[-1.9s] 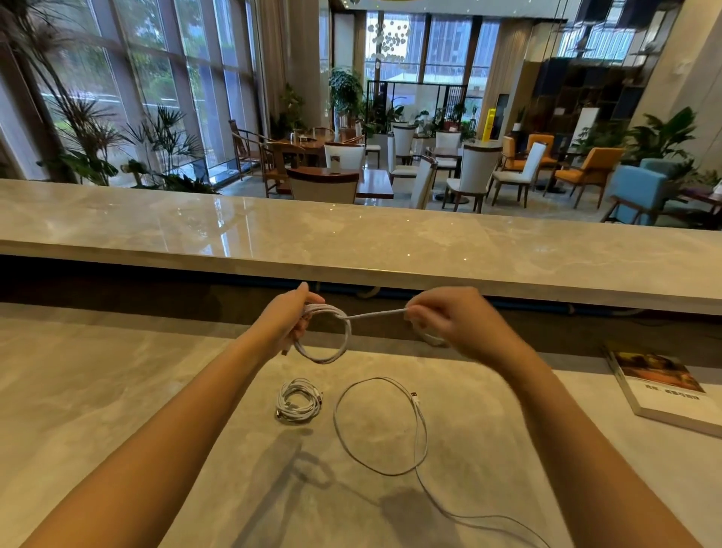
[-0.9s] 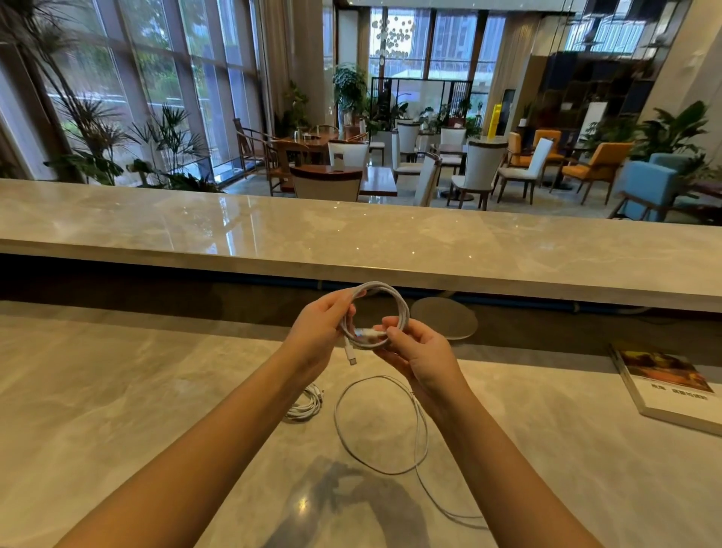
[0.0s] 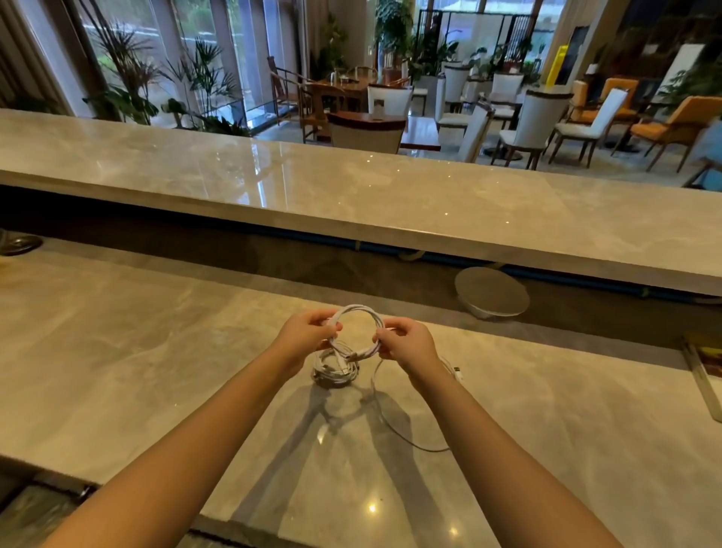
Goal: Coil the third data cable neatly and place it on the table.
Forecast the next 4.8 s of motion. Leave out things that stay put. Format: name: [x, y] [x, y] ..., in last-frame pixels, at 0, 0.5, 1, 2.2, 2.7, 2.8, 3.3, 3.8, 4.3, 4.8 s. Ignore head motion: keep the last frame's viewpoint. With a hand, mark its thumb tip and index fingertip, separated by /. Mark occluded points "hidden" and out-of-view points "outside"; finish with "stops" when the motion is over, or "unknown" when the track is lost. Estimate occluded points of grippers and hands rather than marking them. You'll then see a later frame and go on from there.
white data cable: [355, 331] [335, 355] [338, 362] stops
white data cable: [408, 412] [408, 412] [413, 387] [520, 326] [490, 282] [464, 302] [508, 296] [464, 277] [471, 290] [465, 248]
left hand: [337, 329]/[342, 314] [316, 348]/[317, 337] [421, 433]/[420, 419] [489, 321]/[505, 337] [437, 157]/[458, 150] [444, 190]/[457, 170] [461, 265]/[473, 296] [415, 169]/[439, 163] [441, 250]/[451, 285] [433, 190]/[452, 210]
right hand: [379, 333]/[375, 329] [351, 360]/[353, 359] [436, 406]/[434, 404] [524, 277]/[504, 271] [473, 326]/[463, 350] [456, 327]/[448, 349] [498, 265]/[493, 267] [461, 328]/[450, 342] [480, 253]/[473, 249] [468, 302]/[450, 329]

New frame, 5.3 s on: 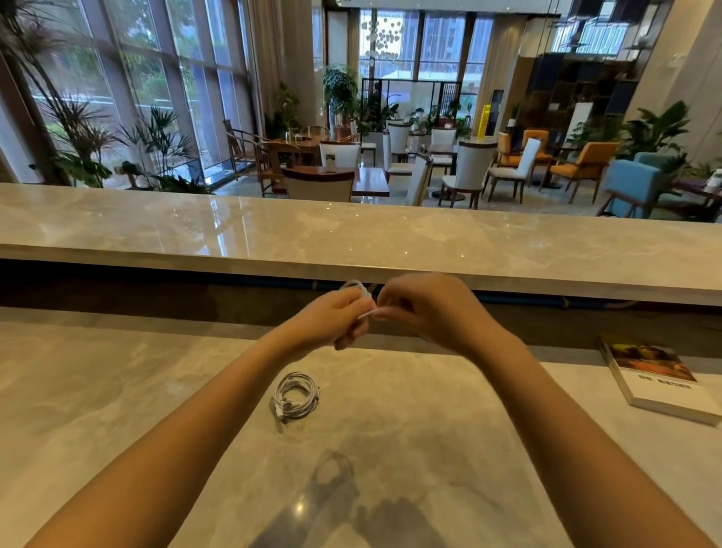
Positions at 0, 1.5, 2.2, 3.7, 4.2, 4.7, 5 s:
white data cable: [361, 301] [370, 324] [352, 323] [381, 324] [392, 320] [376, 315] [389, 321]
left hand: [372, 298]/[373, 318] [356, 300]/[361, 315] [345, 302]/[348, 301] [366, 318]/[376, 318] [367, 321]/[346, 306] [388, 359]/[396, 361] [364, 380]/[369, 384]
right hand: [374, 309]/[374, 302] [377, 325]/[369, 322] [415, 312]/[403, 318] [390, 323]/[380, 326] [405, 324]/[398, 322] [389, 318]/[385, 314] [406, 315]/[405, 311]

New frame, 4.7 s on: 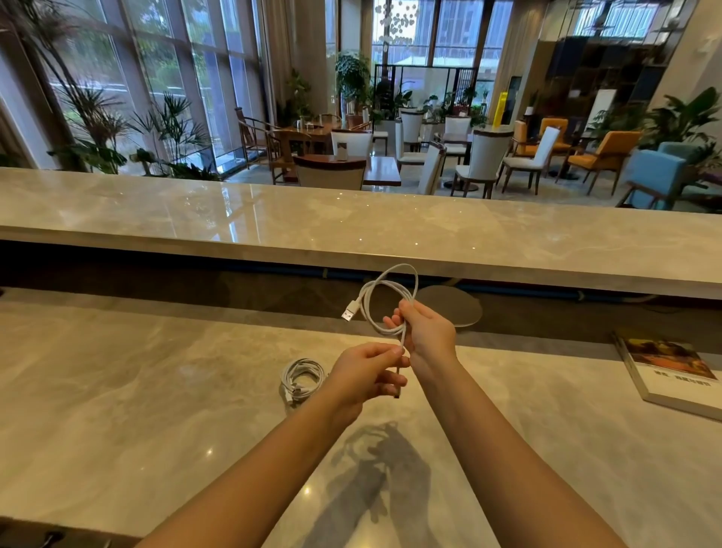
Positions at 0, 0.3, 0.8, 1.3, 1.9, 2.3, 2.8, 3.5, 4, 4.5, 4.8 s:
white data cable: [387, 303] [400, 309] [386, 309] [376, 317] [371, 326] [371, 310] [366, 317] [366, 335] [314, 349] [302, 376] [305, 379]
bundle of coiled white cables: [302, 382] [302, 382] [302, 382] [302, 382] [302, 382] [302, 382] [302, 382] [302, 382] [302, 382] [273, 334] [275, 334]
left hand: [399, 347]/[406, 349] [374, 367]/[379, 371] [322, 309]/[323, 314] [364, 318]/[365, 311] [359, 304]/[358, 294] [329, 271]/[327, 267] [336, 283]/[346, 288] [349, 309]/[366, 324] [301, 344]/[311, 341] [288, 364]/[288, 358] [293, 369]/[283, 382]
right hand: [400, 306]/[396, 302] [418, 303]/[416, 299] [403, 305]/[400, 299] [392, 304]/[395, 300] [385, 319]/[383, 316] [389, 317]/[387, 311] [380, 304]/[372, 298] [377, 311]/[368, 310] [328, 343]/[327, 344] [314, 368]/[316, 369] [314, 372]/[330, 365]

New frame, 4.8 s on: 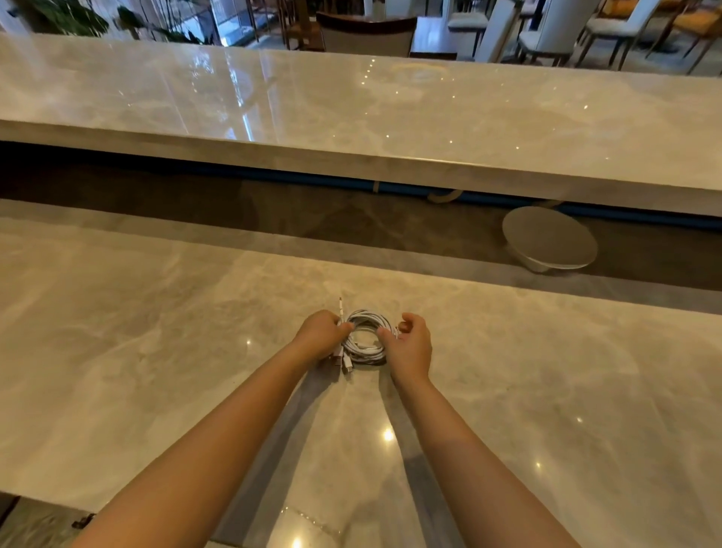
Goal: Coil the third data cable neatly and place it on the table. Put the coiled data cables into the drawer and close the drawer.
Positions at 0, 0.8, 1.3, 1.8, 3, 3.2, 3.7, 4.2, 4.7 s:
bundle of coiled white cables: [367, 339] [424, 308] [550, 366] outside outside outside outside outside outside
left hand: [351, 322]/[340, 342] [403, 285]/[420, 298] [507, 319]/[520, 331] [493, 491]/[503, 501] [452, 494]/[463, 493] [453, 497]/[462, 490] [453, 499]/[461, 492] [453, 503]/[467, 506] outside
right hand: [379, 328]/[396, 317] [431, 303]/[428, 296] [544, 351]/[545, 335] [543, 516]/[533, 487] outside outside outside outside outside

